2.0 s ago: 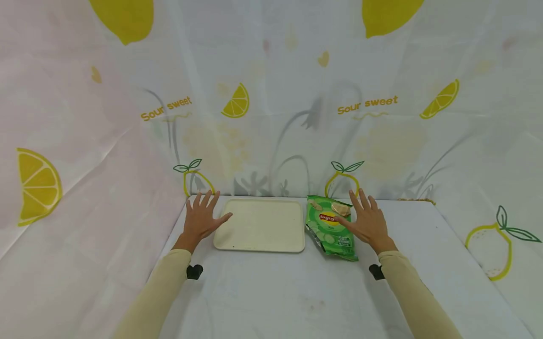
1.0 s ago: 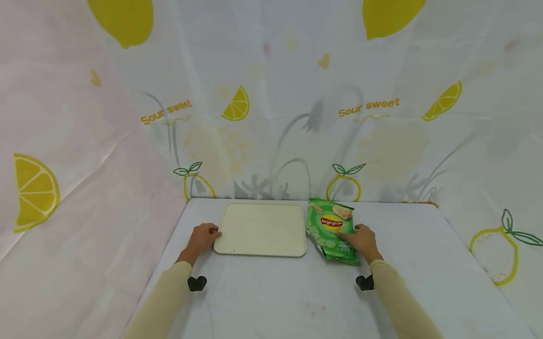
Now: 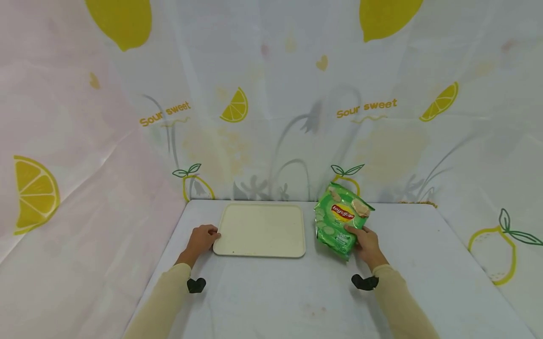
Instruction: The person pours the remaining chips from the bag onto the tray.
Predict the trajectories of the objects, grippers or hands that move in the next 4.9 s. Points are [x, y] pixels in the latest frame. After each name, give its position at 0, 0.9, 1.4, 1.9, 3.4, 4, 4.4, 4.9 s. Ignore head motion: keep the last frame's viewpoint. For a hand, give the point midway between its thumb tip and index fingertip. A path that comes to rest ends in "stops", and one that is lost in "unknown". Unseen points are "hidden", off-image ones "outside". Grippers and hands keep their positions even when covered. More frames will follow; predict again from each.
green Lay's chip bag: [340, 218] [343, 211] [339, 221] [340, 235] [339, 228] [322, 219] [316, 215] [312, 213]
right hand: [345, 226] [346, 215] [353, 228] [342, 243] [345, 241] [330, 228] [324, 219] [320, 216]

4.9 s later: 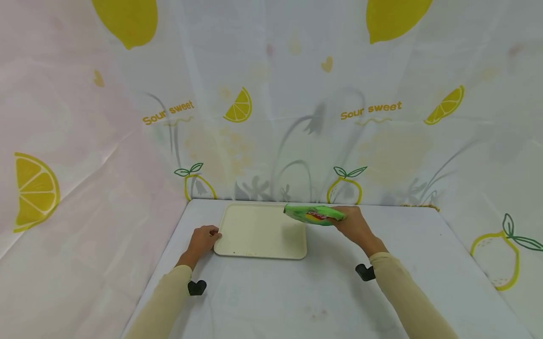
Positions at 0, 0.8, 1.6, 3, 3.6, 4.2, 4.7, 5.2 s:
green Lay's chip bag: [315, 215] [302, 205] stops
right hand: [323, 218] [315, 211] [314, 211] [311, 210] [311, 207] [311, 212] stops

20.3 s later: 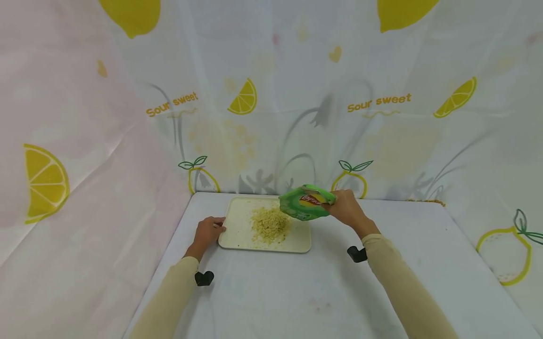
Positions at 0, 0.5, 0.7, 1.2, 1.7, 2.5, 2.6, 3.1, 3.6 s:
green Lay's chip bag: [307, 202] [322, 198] [326, 199] [333, 202] [337, 205] [341, 216] [342, 217] [352, 219] [355, 221]
right hand: [319, 205] [332, 204] [337, 207] [342, 213] [342, 221] [350, 223] [354, 216] [373, 219] [373, 224]

